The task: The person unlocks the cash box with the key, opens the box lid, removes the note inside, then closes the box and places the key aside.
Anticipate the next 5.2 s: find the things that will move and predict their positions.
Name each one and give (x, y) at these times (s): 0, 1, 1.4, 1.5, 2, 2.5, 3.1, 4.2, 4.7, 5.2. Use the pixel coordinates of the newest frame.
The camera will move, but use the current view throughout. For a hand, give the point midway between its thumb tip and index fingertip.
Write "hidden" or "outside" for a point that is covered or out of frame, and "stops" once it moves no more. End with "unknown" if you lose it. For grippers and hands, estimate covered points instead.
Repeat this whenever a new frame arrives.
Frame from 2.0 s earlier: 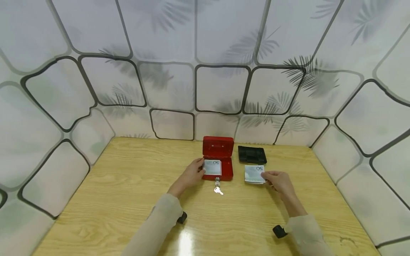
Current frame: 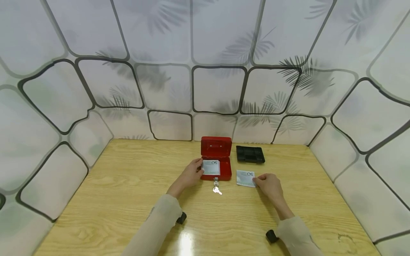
blue-green folded 50 banknote: (211, 167) (211, 167) (211, 167) (211, 167) (211, 168) (210, 166) (210, 164) (224, 154) (246, 154) (270, 162)
right hand: (255, 181) (229, 165) (221, 167) (220, 168) (217, 169) (215, 166) (216, 165) (231, 156) (253, 156) (277, 164)

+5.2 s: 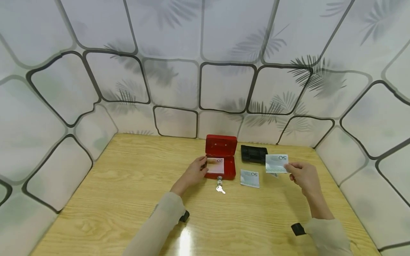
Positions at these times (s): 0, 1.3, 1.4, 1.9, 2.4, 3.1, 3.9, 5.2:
blue-green folded 50 banknote: (277, 164) (271, 180) stops
right hand: (284, 165) (279, 183) (279, 183) (279, 184) (280, 183) (273, 167) (238, 163) (223, 165)

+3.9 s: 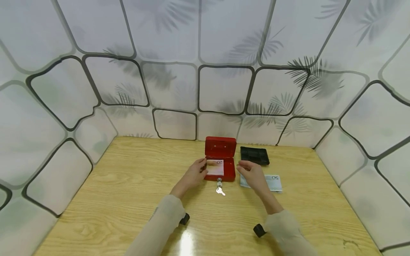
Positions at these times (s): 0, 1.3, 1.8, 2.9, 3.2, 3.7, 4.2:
orange-pink folded 20 banknote: (215, 167) (214, 167) (213, 165) (219, 159) (226, 156) (253, 157) (286, 164)
right hand: (238, 164) (222, 167) (216, 165) (225, 161) (233, 159) (260, 159) (294, 166)

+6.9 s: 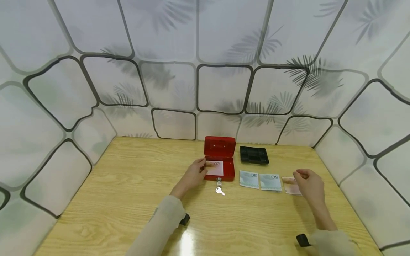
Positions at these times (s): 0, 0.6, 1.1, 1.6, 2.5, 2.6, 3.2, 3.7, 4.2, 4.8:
orange-pink folded 20 banknote: (215, 168) (215, 168) (215, 168) (215, 168) (213, 168) (214, 168) (213, 168) (212, 167) (211, 164) (220, 159)
right hand: (294, 172) (249, 163) (230, 165) (223, 167) (220, 168) (220, 168) (219, 167) (218, 165) (214, 167) (225, 162)

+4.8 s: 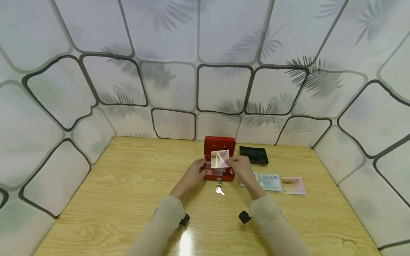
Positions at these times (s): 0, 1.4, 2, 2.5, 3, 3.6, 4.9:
orange-pink folded 20 banknote: (220, 159) (271, 185) (254, 199) (251, 200) (251, 200) (251, 200) (255, 201)
right hand: (225, 162) (277, 189) (259, 202) (257, 203) (257, 203) (258, 202) (232, 167)

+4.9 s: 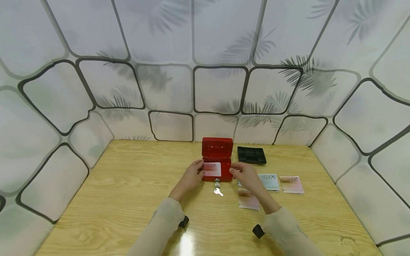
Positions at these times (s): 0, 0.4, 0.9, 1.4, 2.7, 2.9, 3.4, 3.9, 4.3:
pink-red folded 100 banknote: (212, 169) (212, 169) (212, 169) (211, 169) (209, 166) (210, 166) (211, 165) (214, 162) (217, 158)
right hand: (230, 167) (222, 168) (218, 170) (217, 169) (214, 168) (214, 168) (217, 167) (220, 164) (223, 161)

